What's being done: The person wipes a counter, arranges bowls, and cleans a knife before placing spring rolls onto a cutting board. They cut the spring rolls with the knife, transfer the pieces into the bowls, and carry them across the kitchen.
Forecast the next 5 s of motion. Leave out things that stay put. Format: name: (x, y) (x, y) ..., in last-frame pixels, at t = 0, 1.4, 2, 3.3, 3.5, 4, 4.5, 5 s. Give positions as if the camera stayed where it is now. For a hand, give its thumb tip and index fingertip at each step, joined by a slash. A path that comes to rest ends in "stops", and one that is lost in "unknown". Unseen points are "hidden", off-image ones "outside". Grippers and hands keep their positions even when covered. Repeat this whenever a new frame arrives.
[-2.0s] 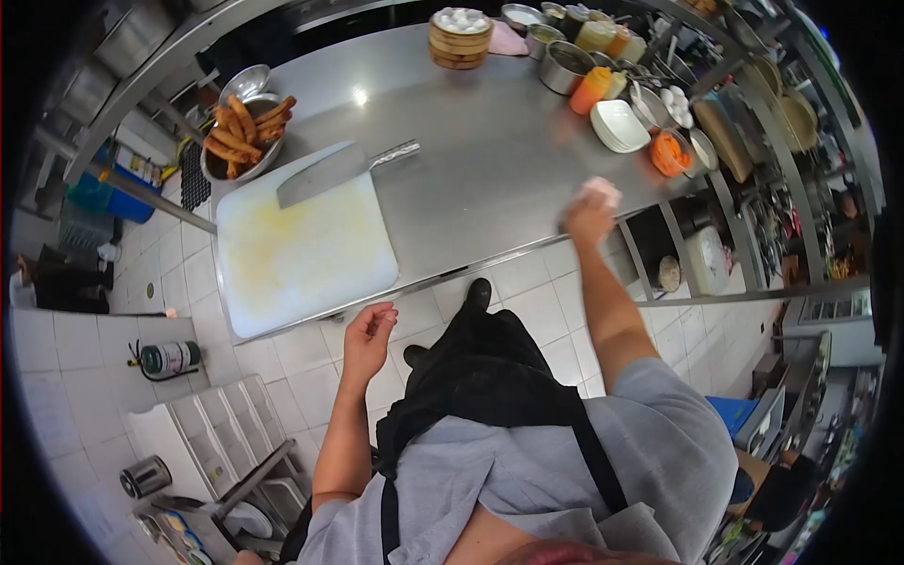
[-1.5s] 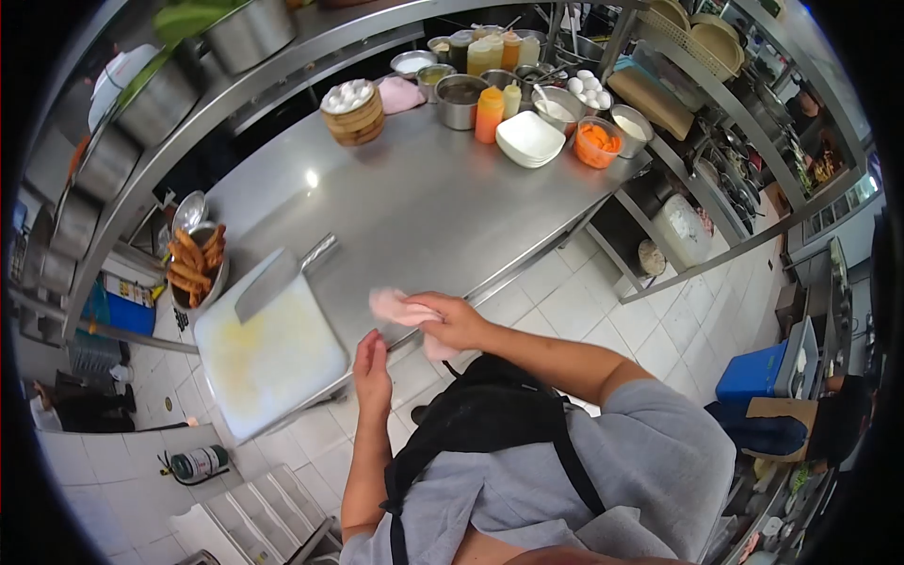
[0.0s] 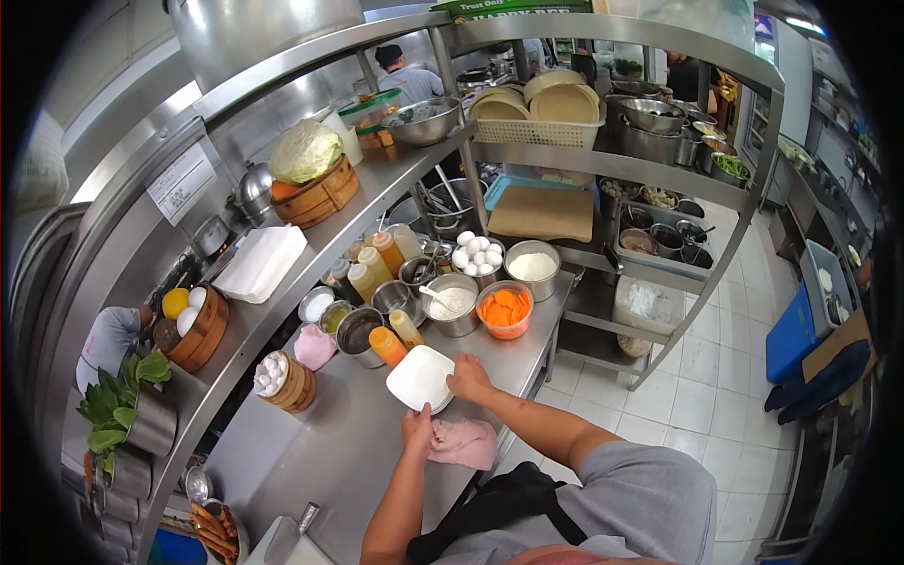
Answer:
pink cloth: (463, 442) (463, 442) (463, 442) (415, 479) (421, 457) (462, 440) stops
white square bowl: hidden (373, 478) (366, 518) stops
white square bowl: (421, 379) (398, 449) (382, 460) stops
white square bowl: hidden (431, 374) (431, 374) (431, 374) (431, 374) (425, 373) (423, 382) (452, 357)
left hand: (427, 403)/(427, 405) (367, 475)/(365, 468) (401, 514)/(373, 506) outside outside outside outside outside
right hand: (451, 376)/(458, 361) (406, 425)/(406, 423) (396, 474)/(386, 461) (398, 495)/(388, 478) (418, 472)/(418, 457) (444, 398)/(441, 394) (432, 401)/(430, 399) (472, 358)/(472, 342)

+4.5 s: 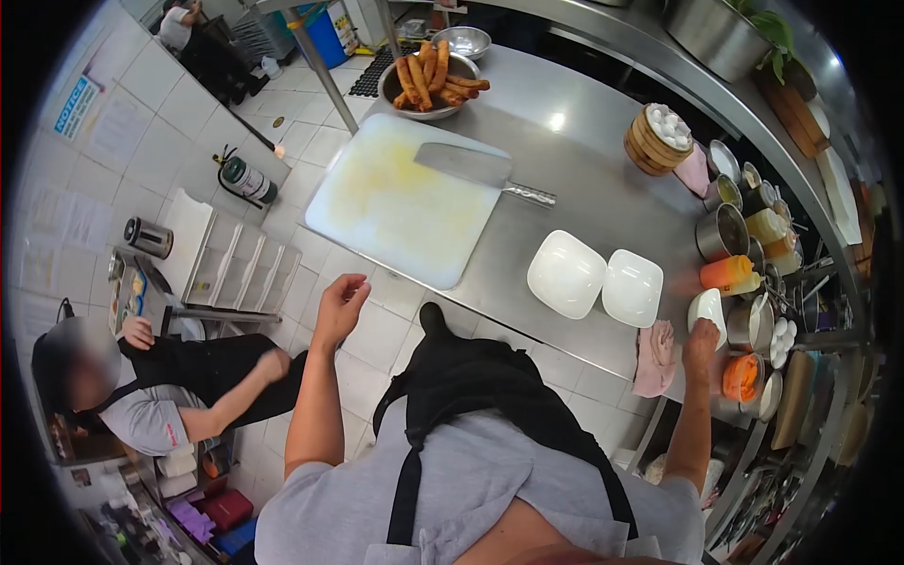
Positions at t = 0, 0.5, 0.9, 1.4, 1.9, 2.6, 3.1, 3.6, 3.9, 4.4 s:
white square bowl: (708, 316) (701, 321) (701, 320) (704, 322) (709, 325) (704, 309) (704, 310) (640, 219) (600, 199) (601, 202)
left hand: (365, 284)/(364, 279) (382, 285)/(380, 280) (406, 283)/(402, 272) (403, 275)/(401, 268) (398, 279)/(397, 272) (401, 279)/(399, 272) (399, 283)/(397, 275) (408, 285)/(405, 274) (369, 315)/(365, 305) (371, 321)/(367, 309)
right hand: (692, 329)/(694, 326) (703, 344)/(713, 340) (710, 337)/(715, 345) (717, 336)/(713, 346) (716, 308)/(746, 302) (701, 301)/(730, 306) (676, 316)/(685, 306) (633, 248)/(638, 236) (578, 221)/(577, 217) (561, 243)/(578, 207)

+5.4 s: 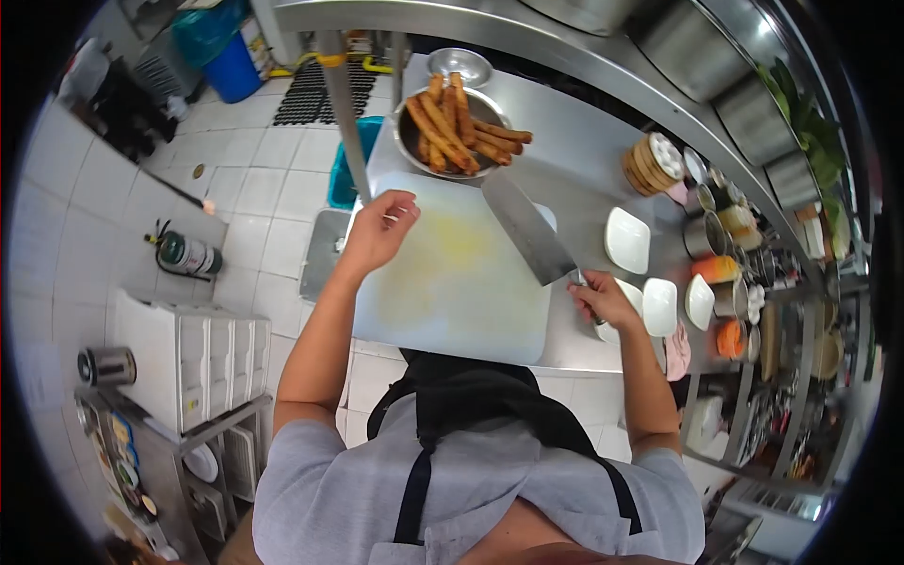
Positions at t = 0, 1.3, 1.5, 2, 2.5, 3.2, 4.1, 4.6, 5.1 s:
pink cloth: (677, 352) (677, 350) (690, 367) (672, 361) (673, 361) (675, 357) stops
steel cleaver: (535, 236) (688, 378) (683, 372) (683, 368) (654, 384) (654, 430) (605, 342) (528, 297) (554, 260)
left hand: (414, 211)/(413, 203) (682, 351)/(685, 340) (702, 376)/(704, 371) (689, 377)/(701, 360) (690, 375)/(702, 359) (691, 372)/(703, 360) (633, 349)/(626, 340) (425, 224)/(433, 236) (455, 126)/(413, 117)
right hand: (572, 291)/(576, 297) (679, 393)/(672, 400) (675, 387)/(669, 394) (671, 387)/(665, 393) (655, 409)/(652, 416) (650, 464)/(647, 473) (628, 401)/(639, 386) (544, 362)/(541, 349) (557, 337)/(553, 325)

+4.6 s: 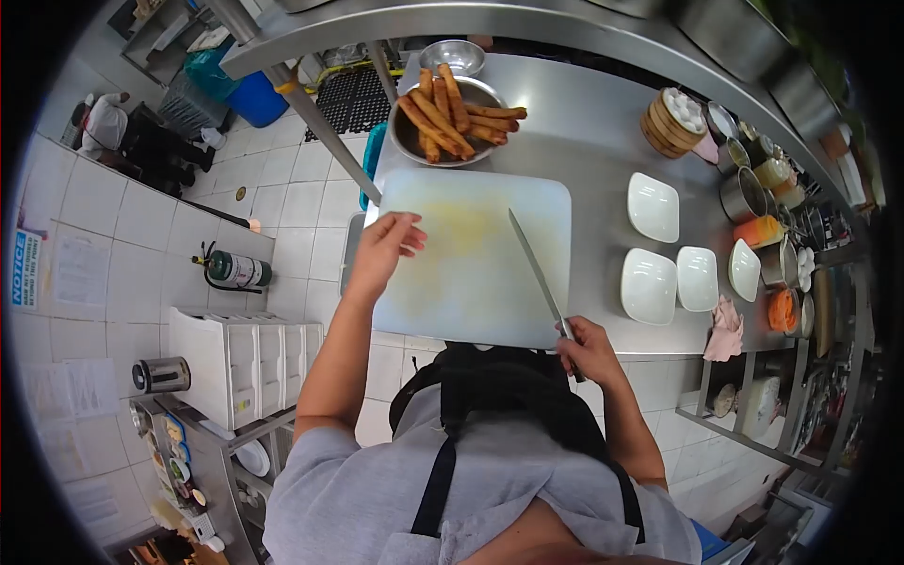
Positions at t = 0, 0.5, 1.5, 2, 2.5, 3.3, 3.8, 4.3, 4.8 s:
steel cleaver: (541, 277) (556, 233) (556, 256) (565, 262) (567, 261) (572, 266) stops
three fried spring rolls: hidden hidden (420, 122) (484, 185) (487, 255) stops
fried spring roll: hidden hidden hidden (462, 105) (462, 105) (491, 151) (446, 110) (457, 124) (457, 124)
left hand: (409, 213)/(424, 224) (445, 114)/(408, 114) (444, 125)/(416, 111) (480, 214)/(477, 173) (497, 226)/(494, 193) (473, 191)/(460, 172) (442, 142)/(425, 135) (491, 237)/(487, 215) (491, 288)/(492, 269)
right hand: (559, 345)/(556, 331) (564, 316)/(559, 304) (576, 318)/(568, 310) (580, 326)/(574, 321) (584, 326)/(577, 320) stops

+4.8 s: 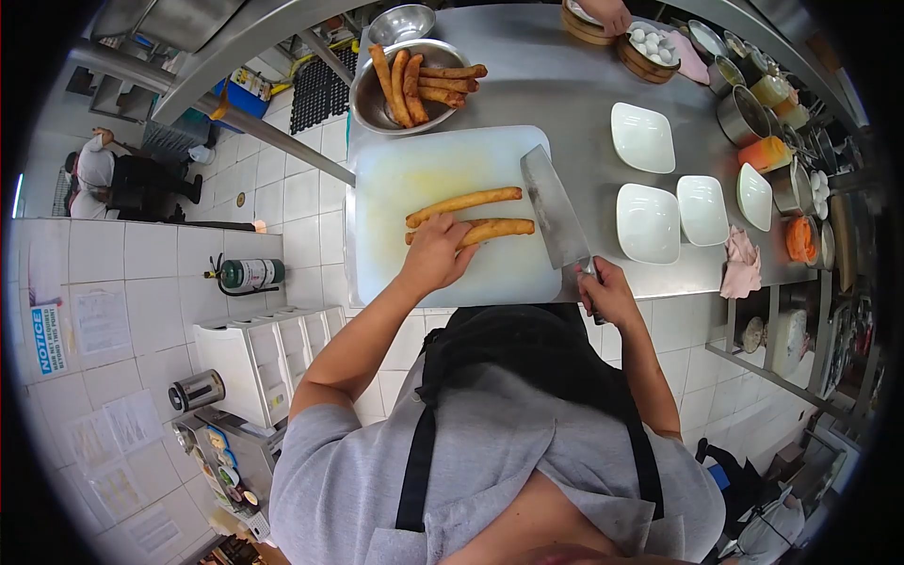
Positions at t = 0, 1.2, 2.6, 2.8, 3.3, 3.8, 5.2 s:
steel cleaver: (558, 216) (545, 217) (478, 240) (464, 243) (455, 231) (439, 210) (420, 244)
three fried spring rolls: (470, 220) (468, 237) (458, 238) (462, 236) (463, 237) (462, 235) (452, 241)
left hand: (472, 250)/(469, 230) (415, 244)/(394, 230) (457, 261)/(434, 228) (461, 263)/(441, 230) (462, 260)/(442, 230) (459, 258)/(440, 228) (433, 276)/(415, 247)
right hand: (581, 277)/(577, 273) (583, 274)/(588, 264) (512, 279)/(521, 272) (498, 282)/(507, 278) (495, 277)/(498, 267) (472, 254)/(480, 245) (453, 277)/(464, 271)

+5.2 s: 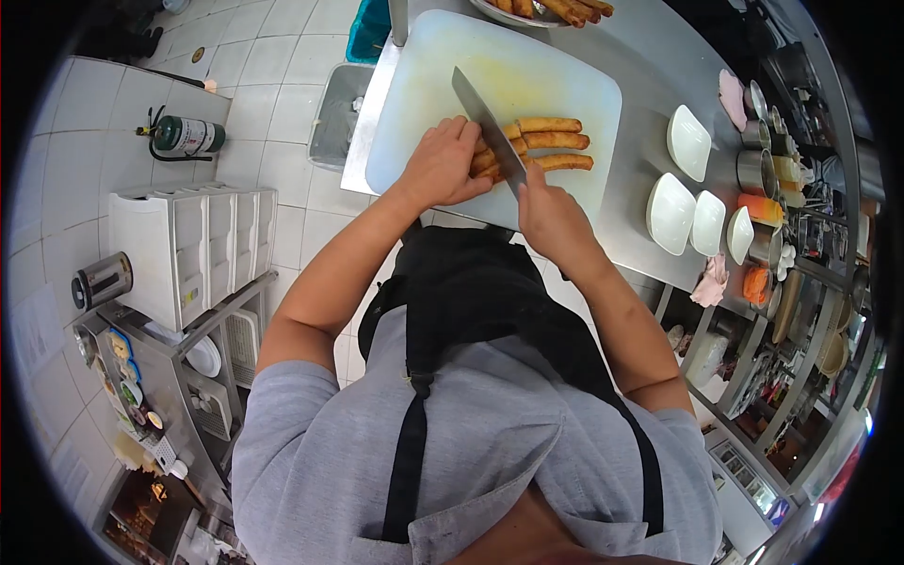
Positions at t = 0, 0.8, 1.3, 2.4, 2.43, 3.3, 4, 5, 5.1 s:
steel cleaver: (494, 137) (515, 125) (604, 161) (573, 138) (569, 131) (616, 153) (586, 235) (688, 325) (693, 323)
three fried spring rolls: (514, 148) (519, 146) (533, 145) (533, 141) (532, 141) (542, 144) (568, 140) (692, 231) (696, 232)
left hand: (484, 179)/(476, 138) (484, 177)/(466, 128) (564, 182)/(556, 113) (555, 171)/(549, 123) (555, 170)/(549, 123) (566, 161)/(545, 111) (600, 164)/(580, 121) (698, 238)/(708, 208) (701, 235)/(709, 208)
right hand: (525, 189)/(535, 186) (546, 177)/(555, 171) (612, 206)/(620, 205) (597, 191)/(603, 192) (596, 187)/(601, 187) (631, 198)/(633, 200) (596, 266)/(586, 262) (685, 354)/(678, 348) (690, 351)/(684, 348)

